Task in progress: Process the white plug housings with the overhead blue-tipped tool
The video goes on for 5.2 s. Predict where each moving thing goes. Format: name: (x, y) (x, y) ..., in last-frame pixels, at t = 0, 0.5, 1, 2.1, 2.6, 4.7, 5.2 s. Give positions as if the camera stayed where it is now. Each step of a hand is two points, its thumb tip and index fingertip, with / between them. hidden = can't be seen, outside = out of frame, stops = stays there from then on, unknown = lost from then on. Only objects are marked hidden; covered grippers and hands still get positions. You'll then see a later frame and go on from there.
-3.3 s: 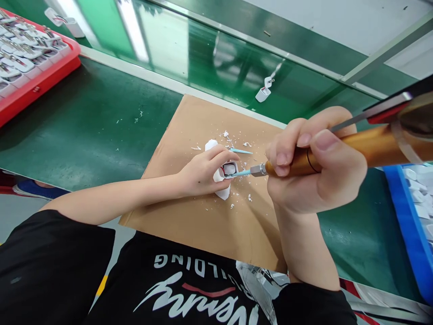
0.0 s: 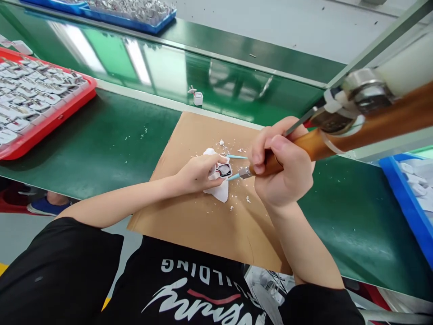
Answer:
orange dispenser tool with blue tip: (315, 144) (303, 143) (303, 146) (300, 147) (300, 145) (321, 153) (308, 158)
white plug housing with wires: (225, 170) (222, 171) (224, 173) (223, 173) (223, 172) (291, 131) (291, 131)
white plug housing with wires: hidden hidden hidden hidden hidden outside (274, 155)
right hand: (273, 128)/(272, 153) (270, 130)/(272, 151) (268, 133)/(277, 156) (271, 129)/(274, 153) (271, 128)/(286, 152) (295, 211)/(274, 191) (295, 220)/(252, 185)

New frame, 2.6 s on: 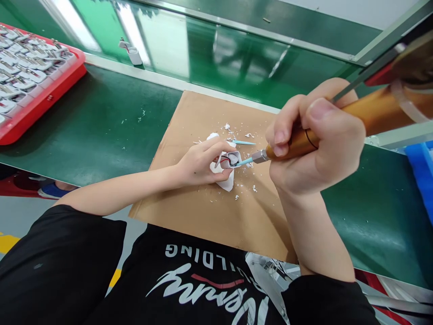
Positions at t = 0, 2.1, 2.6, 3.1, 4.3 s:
orange dispenser tool with blue tip: (345, 122) (373, 133) (352, 140) (412, 95) (358, 113)
white plug housing with wires: (233, 159) (347, 95) stops
white plug housing with wires: hidden outside (293, 139) (221, 151) (228, 161)
right hand: (303, 99)/(319, 133) (329, 211)/(302, 184) (331, 224)/(271, 175) (293, 162)/(270, 144) (294, 98)/(299, 117)

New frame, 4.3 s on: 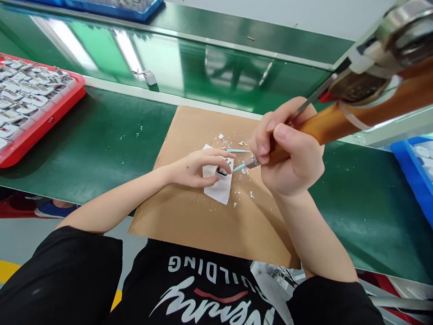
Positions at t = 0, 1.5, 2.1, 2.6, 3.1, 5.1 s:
orange dispenser tool with blue tip: (321, 126) (301, 141) (303, 141) (304, 139) (307, 137) hidden
white plug housing with wires: (223, 169) (222, 171) (222, 170) (225, 170) (229, 169) (223, 101)
left hand: (217, 176)/(228, 174) (232, 177)/(235, 167) (230, 176)/(239, 163) (224, 175)/(241, 155) (223, 174)/(238, 158) (207, 110)/(206, 97)
right hand: (270, 115)/(277, 130) (266, 132)/(281, 135) (264, 128)/(278, 141) (268, 124)/(276, 138) (270, 125)/(287, 137) unknown

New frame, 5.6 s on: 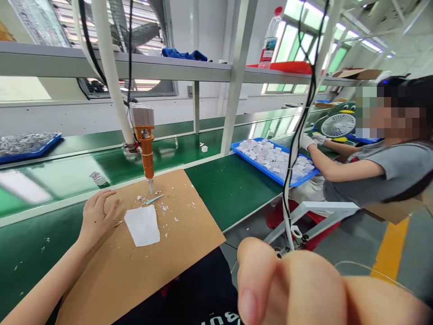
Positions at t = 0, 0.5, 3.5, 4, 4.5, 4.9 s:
orange dispenser tool with blue tip: (146, 150) (146, 150) (140, 154) (132, 147) (138, 150) (128, 163)
white plug housing with wires: (204, 148) (204, 148) (110, 173) (103, 186) (127, 203) (133, 207)
left hand: (118, 200)/(116, 193) (116, 203)/(116, 197) (114, 201)/(110, 200) (122, 202)/(118, 202) (142, 212)/(144, 202) (143, 216)/(144, 207)

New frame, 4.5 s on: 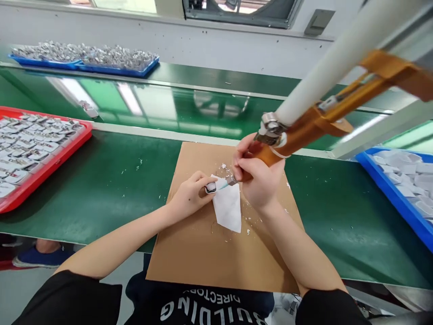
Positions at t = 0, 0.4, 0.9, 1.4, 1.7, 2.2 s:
orange dispenser tool with blue tip: (294, 137) (288, 160) (291, 161) (292, 162) (291, 159) (293, 156)
white plug housing with wires: (211, 187) (209, 189) (202, 187) (201, 186) stops
right hand: (239, 160)/(242, 152) (236, 165)/(240, 158) (231, 159)/(241, 158) (234, 163)/(247, 160) (233, 159)/(240, 158) (235, 158)/(247, 159)

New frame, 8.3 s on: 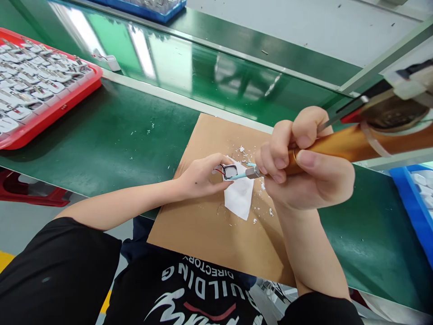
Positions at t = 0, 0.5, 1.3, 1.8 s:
right hand: (292, 150)/(307, 149) (292, 145)/(307, 149) (300, 136)/(313, 142) (301, 133)/(309, 138)

